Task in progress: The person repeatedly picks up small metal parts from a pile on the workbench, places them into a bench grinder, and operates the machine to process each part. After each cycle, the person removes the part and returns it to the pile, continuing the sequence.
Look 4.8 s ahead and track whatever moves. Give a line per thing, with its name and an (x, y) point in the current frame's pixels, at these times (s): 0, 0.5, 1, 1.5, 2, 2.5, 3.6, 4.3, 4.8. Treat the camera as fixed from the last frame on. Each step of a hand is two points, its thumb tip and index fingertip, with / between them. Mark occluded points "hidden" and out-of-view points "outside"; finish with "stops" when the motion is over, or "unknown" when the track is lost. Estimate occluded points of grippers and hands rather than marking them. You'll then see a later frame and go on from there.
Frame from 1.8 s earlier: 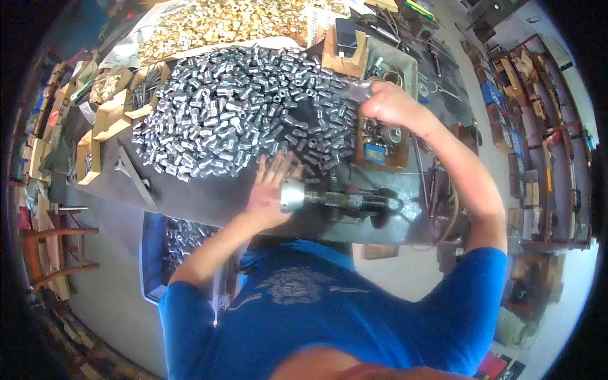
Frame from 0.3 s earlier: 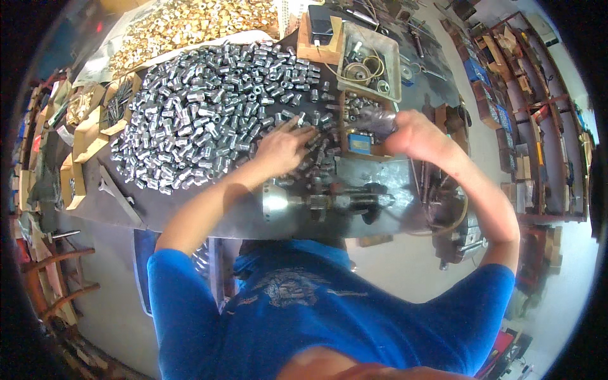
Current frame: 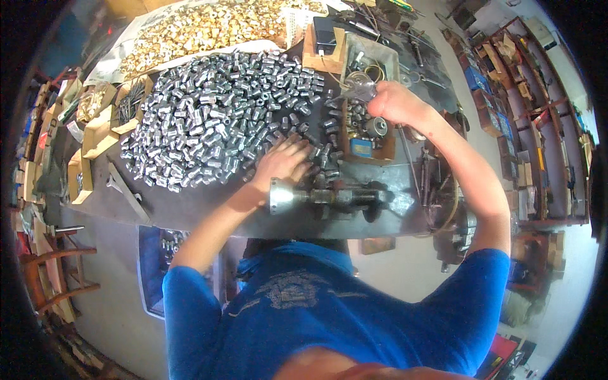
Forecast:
metal air blow gun: (362, 91) (381, 141) (362, 148) (347, 140) (303, 118) (312, 132) (416, 124) (339, 254) (345, 292)
small silver metal fitting: hidden hidden hidden hidden hidden hidden (265, 234) (243, 219) (279, 271)
left hand: (305, 165)/(309, 147) (307, 180)/(312, 158) (308, 200)/(313, 178) (280, 192)/(286, 174) (281, 197)/(266, 174) (274, 188)/(268, 171) (269, 245)/(260, 231) (250, 220)/(244, 214) (274, 267)/(277, 263)
right hand: (379, 110)/(382, 107) (400, 160)/(406, 155) (388, 162)/(391, 158) (373, 157)/(354, 147) (321, 132)/(335, 132) (339, 140)/(331, 136) (425, 142)/(412, 133) (349, 261)/(353, 259) (357, 294)/(354, 287)

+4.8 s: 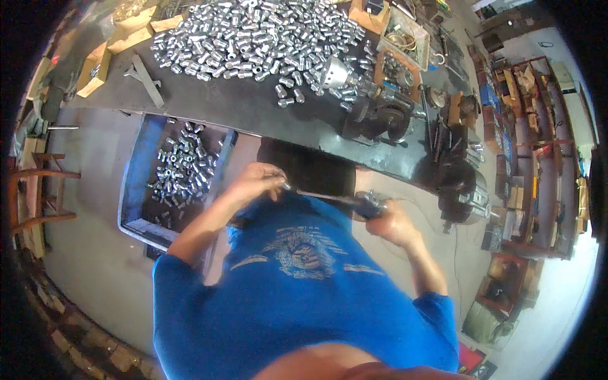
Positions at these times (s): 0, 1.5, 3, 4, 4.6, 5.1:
metal air blow gun: (367, 204) (310, 167) stops
black machine crank handle: hidden (408, 144) (421, 113) (410, 131) (404, 147) (402, 143)
small silver metal fitting: (287, 187) (319, 72) (319, 72) (316, 73) (272, 77) hidden
left hand: (284, 180)/(286, 179) (321, 75)/(324, 69) (320, 75)/(325, 71) (318, 58)/(315, 80) (267, 87)/(273, 65) (177, 170)/(167, 160)
right hand: (370, 222)/(367, 214) (426, 143)/(421, 139) (426, 96)/(422, 97) (416, 109)/(412, 107) (424, 140)/(417, 141) (419, 135)/(413, 136)

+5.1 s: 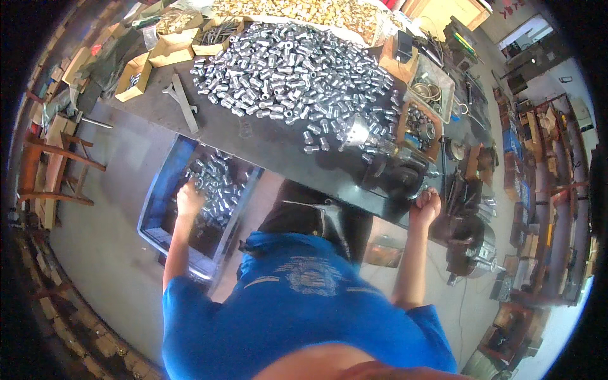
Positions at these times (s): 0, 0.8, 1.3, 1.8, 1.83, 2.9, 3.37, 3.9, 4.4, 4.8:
black machine crank handle: (418, 196) (421, 197) (422, 200) (424, 210) (425, 210) (428, 208) (430, 207) (431, 206) (435, 174) (429, 180)
small silver metal fitting: (311, 149) (315, 140) (352, 128) (356, 127) (355, 128) (352, 128) stops
left hand: (203, 191)/(195, 179) (302, 161)/(309, 148) (339, 124)/(343, 124) (348, 134)/(354, 127) (347, 132)/(353, 128) (345, 118)/(347, 125) (346, 122)/(347, 129) (345, 124)/(347, 128) (346, 125)/(349, 126) (349, 120)/(341, 136)
right hand: (436, 189)/(429, 190) (436, 191)/(431, 191) (437, 193)/(433, 192) (443, 200)/(440, 201) (445, 200)/(441, 202) (448, 197)/(443, 200) (453, 197)/(449, 198) (457, 195)/(450, 197) (445, 156)/(440, 155) (437, 162)/(431, 160)

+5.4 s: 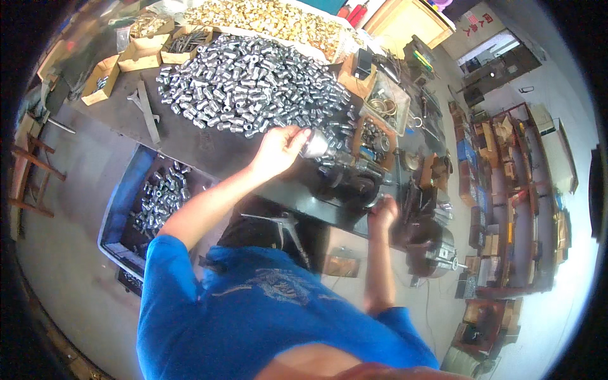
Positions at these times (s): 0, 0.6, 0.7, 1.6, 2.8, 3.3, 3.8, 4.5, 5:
black machine crank handle: (374, 206) (380, 217) (374, 213) (375, 200) (376, 206) (378, 216) (385, 214) (399, 185) (373, 212)
small silver metal fitting: (305, 141) (302, 140) (303, 140) (224, 159) hidden hidden hidden hidden hidden
small silver metal fitting: hidden hidden hidden (269, 151) (298, 142) (300, 139) (296, 143) (304, 142) (304, 139)
left hand: (308, 134)/(303, 144) (305, 130)/(297, 148) (305, 128)/(297, 149) (222, 147)/(217, 165) (288, 142)/(292, 139) (298, 142)/(303, 136) (301, 132)/(299, 145) (303, 143)/(308, 138) (308, 138)/(308, 137)
right hand: (388, 197)/(384, 199) (400, 204)/(395, 207) (392, 203)/(389, 207) (387, 193)/(383, 193) (389, 195)/(385, 197) (395, 205)/(390, 209) (409, 201)/(402, 205) (419, 167)/(414, 170) (392, 201)/(387, 203)

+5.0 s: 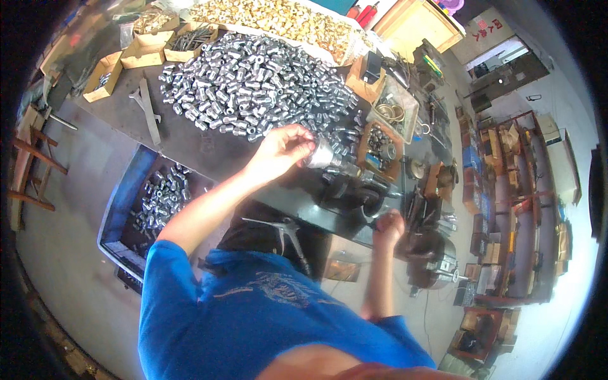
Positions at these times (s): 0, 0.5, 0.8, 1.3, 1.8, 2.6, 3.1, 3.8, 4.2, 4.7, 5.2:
black machine crank handle: (377, 221) (393, 197) (397, 204) (396, 188) (378, 217) (379, 213) (382, 228) (385, 203) (401, 200) (399, 190) (377, 217)
small silver metal fitting: (310, 146) (313, 148) (305, 148) (282, 151) (182, 180) hidden hidden hidden hidden hidden hidden
small silver metal fitting: (286, 162) (286, 162) (286, 162) (286, 162) (286, 162) (303, 151) (309, 148) (310, 151) (309, 150) (304, 145) (161, 179)
left hand: (313, 146)/(313, 144) (313, 141)/(313, 145) (308, 139)/(309, 146) (275, 142)/(277, 146) (188, 185)/(185, 181) (296, 149)/(302, 144) (308, 150)/(314, 144) (308, 153)/(315, 145) (308, 146)/(312, 145) (292, 140)/(294, 141) (177, 188)/(176, 180)
right hand: (396, 211)/(391, 213) (399, 181)/(395, 181) (429, 198)/(423, 199) (412, 175)/(407, 176) (395, 206)/(391, 210) (394, 203)/(390, 203) (406, 216)/(400, 219) (395, 184)/(389, 183) (429, 190)/(424, 191) (408, 173)/(402, 175) (395, 205)/(390, 209)

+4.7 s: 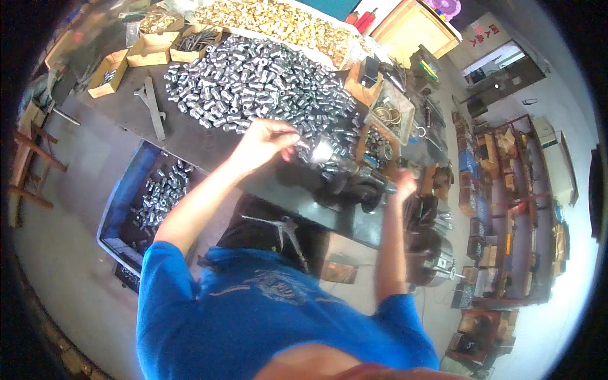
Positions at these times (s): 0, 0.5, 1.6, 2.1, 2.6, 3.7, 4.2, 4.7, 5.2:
black machine crank handle: (393, 188) (373, 215) (376, 213) (390, 212) (380, 203) (380, 203) (391, 207) (395, 186) (375, 212)
small silver metal fitting: (302, 143) (162, 178) hidden hidden hidden hidden hidden hidden hidden
small silver metal fitting: (276, 148) (276, 148) (309, 146) (306, 147) (306, 148) (311, 149) (303, 148) (282, 148) (169, 186)
left hand: (291, 139)/(292, 140) (178, 187)/(177, 179) (307, 144)/(311, 140) (305, 148)/(310, 144) (307, 147)/(310, 145) (309, 146)/(312, 146) (304, 142)/(305, 144) (274, 145)/(275, 145) (174, 188)/(174, 181)
right hand: (402, 172)/(396, 174) (390, 203)/(386, 206) (390, 204)/(386, 205) (419, 200)/(411, 204) (390, 186)/(384, 184) (387, 188)/(383, 185) (421, 202)/(414, 202) (409, 172)/(404, 174) (390, 201)/(385, 204)

